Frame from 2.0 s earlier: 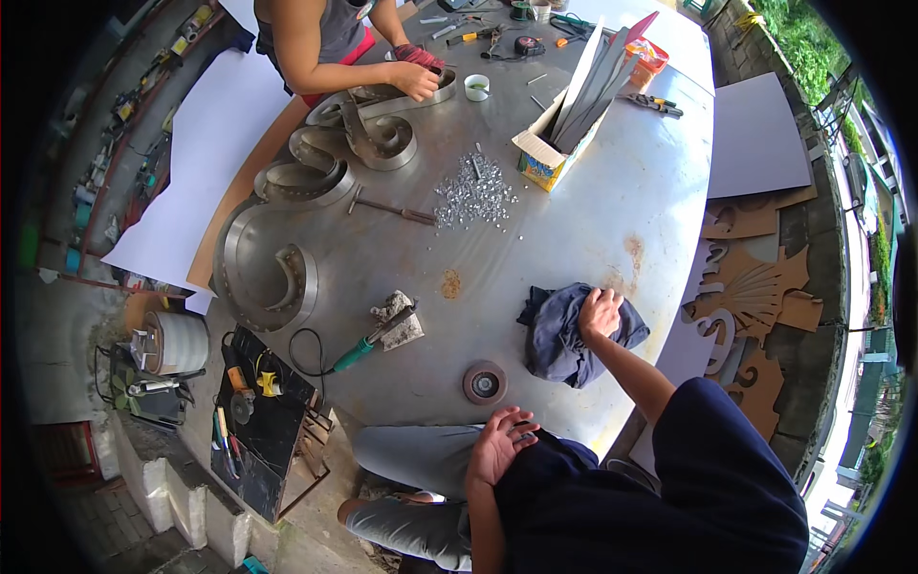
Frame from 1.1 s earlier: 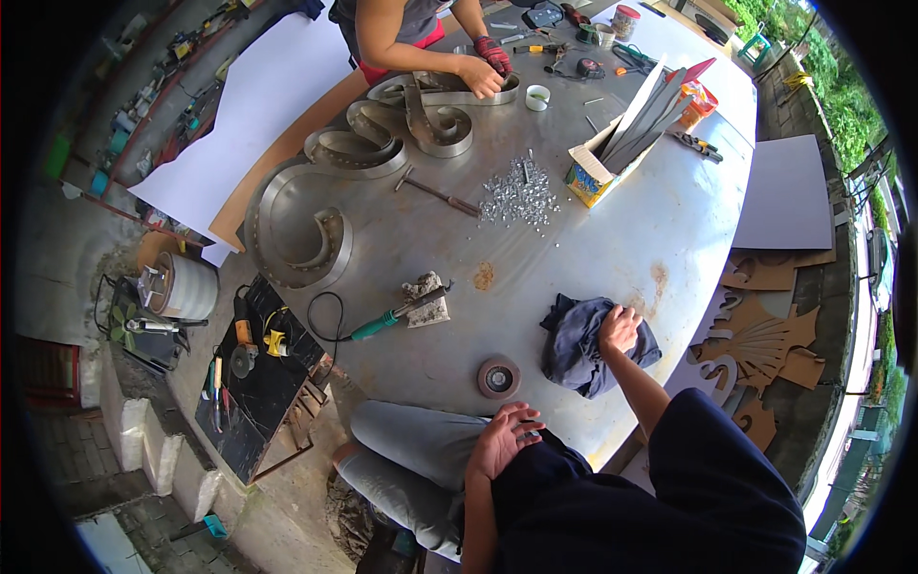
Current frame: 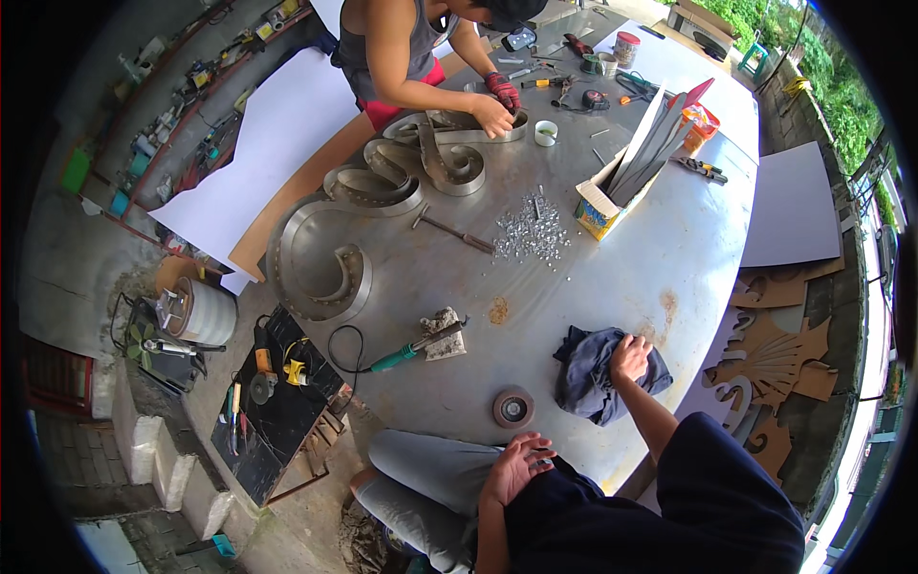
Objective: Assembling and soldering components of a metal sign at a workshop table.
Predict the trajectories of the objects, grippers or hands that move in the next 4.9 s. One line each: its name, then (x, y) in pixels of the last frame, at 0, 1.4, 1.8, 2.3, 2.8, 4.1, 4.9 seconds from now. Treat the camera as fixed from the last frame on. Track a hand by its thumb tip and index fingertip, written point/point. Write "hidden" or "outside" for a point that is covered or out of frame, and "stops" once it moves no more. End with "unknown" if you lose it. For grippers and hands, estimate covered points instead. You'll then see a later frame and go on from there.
left hand: (516, 443)/(538, 435) (517, 444)/(538, 435) (546, 473)/(552, 458) (563, 490)/(564, 480) (563, 489)/(564, 480) (562, 487)/(561, 480) (416, 444)/(413, 443)

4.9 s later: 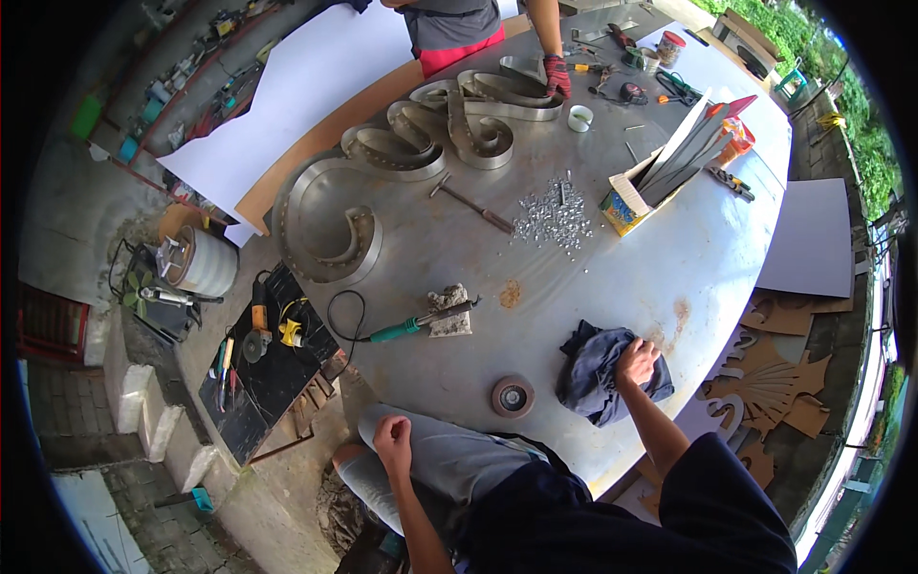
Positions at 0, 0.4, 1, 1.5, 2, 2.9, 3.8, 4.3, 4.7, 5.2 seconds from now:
left hand: (409, 421)/(406, 419) (406, 416)/(403, 415) (406, 415)/(403, 414) (406, 416)/(403, 415) (405, 415)/(403, 415) (402, 412)/(399, 411) (400, 411)/(397, 409) (410, 389)/(408, 387) stops

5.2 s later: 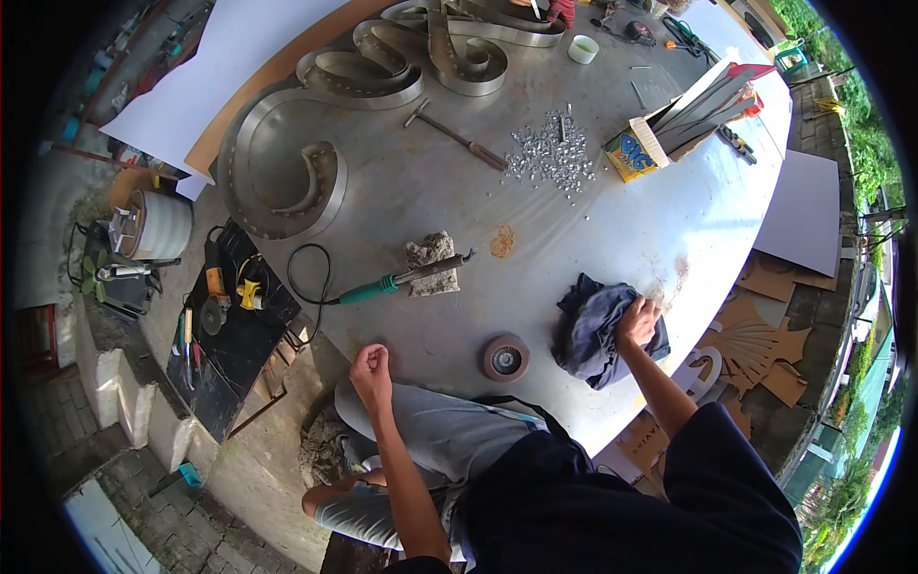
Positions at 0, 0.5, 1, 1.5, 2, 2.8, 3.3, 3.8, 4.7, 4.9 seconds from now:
left hand: (382, 350)/(381, 348) (355, 314)/(361, 316) (349, 293)/(358, 298) (353, 286)/(363, 291) (343, 281)/(355, 284) (341, 291)/(351, 289) (349, 287)/(352, 287) (350, 281)/(356, 278) (358, 292)/(369, 293) (358, 295)/(369, 295)

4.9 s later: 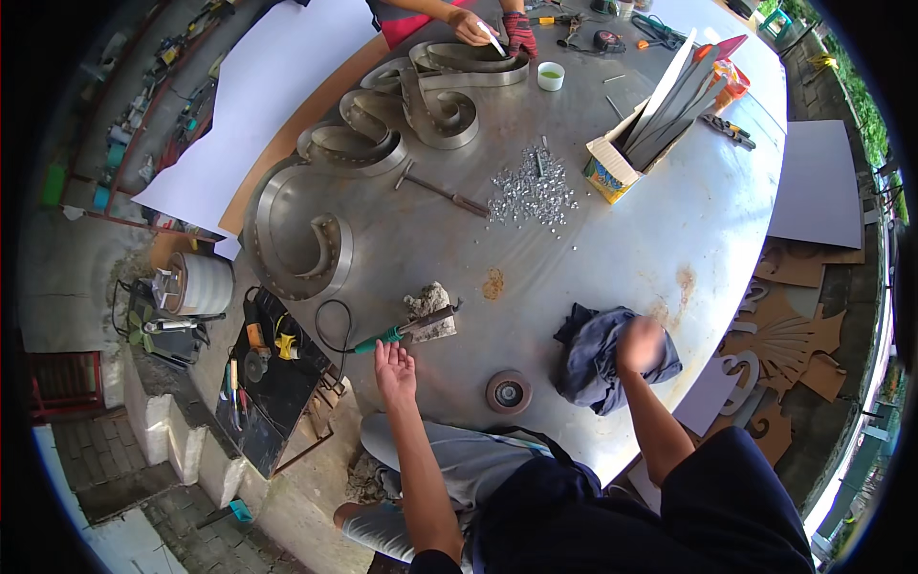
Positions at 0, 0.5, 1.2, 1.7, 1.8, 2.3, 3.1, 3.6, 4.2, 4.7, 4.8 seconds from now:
left hand: (375, 342)/(386, 342) (379, 340)/(389, 337) (380, 342)/(390, 338) (400, 380)/(405, 376) (403, 375)/(408, 373) (406, 376)/(411, 373) (411, 375)/(415, 372) (410, 381)/(408, 371) (404, 377)/(410, 385) (370, 362)/(385, 356) (370, 353)/(385, 349)

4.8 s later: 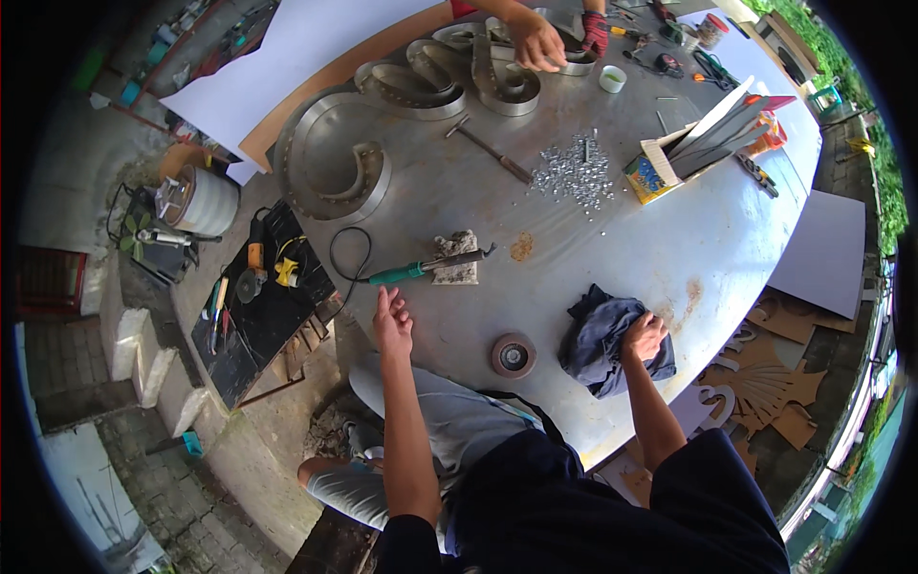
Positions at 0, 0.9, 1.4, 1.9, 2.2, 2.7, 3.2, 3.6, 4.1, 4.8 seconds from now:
left hand: (381, 290)/(396, 290) (392, 265)/(400, 272) (387, 286)/(399, 289) stops

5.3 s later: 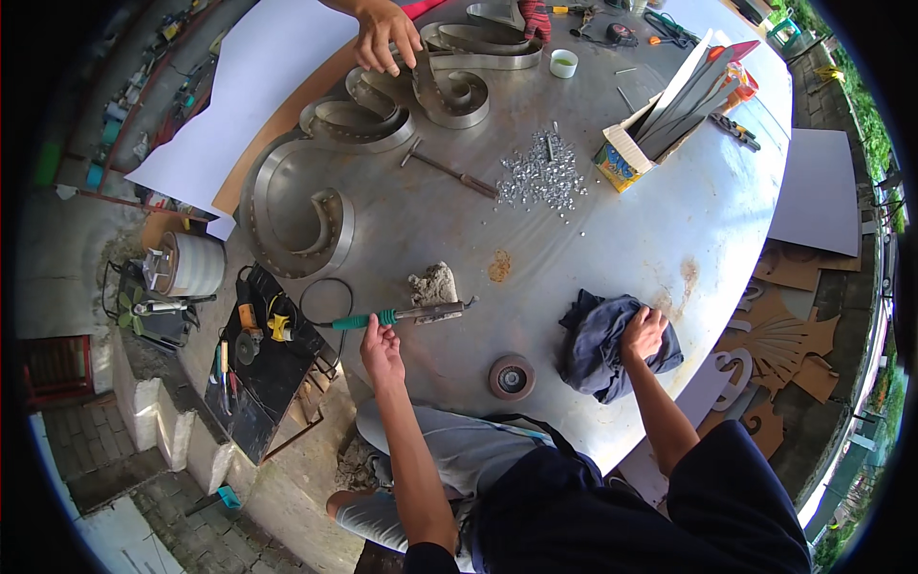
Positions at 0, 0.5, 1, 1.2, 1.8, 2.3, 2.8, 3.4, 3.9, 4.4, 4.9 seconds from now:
green-handled soldering iron: (399, 316) (411, 236) (420, 174) (421, 152) (444, 22) stops
left hand: (370, 317)/(378, 318) (383, 223)/(389, 232) (395, 157)/(395, 171) (397, 133)/(401, 148) (343, 393)/(332, 389) (337, 525)/(328, 525) (352, 528)/(341, 531) (349, 529)/(349, 529) stops

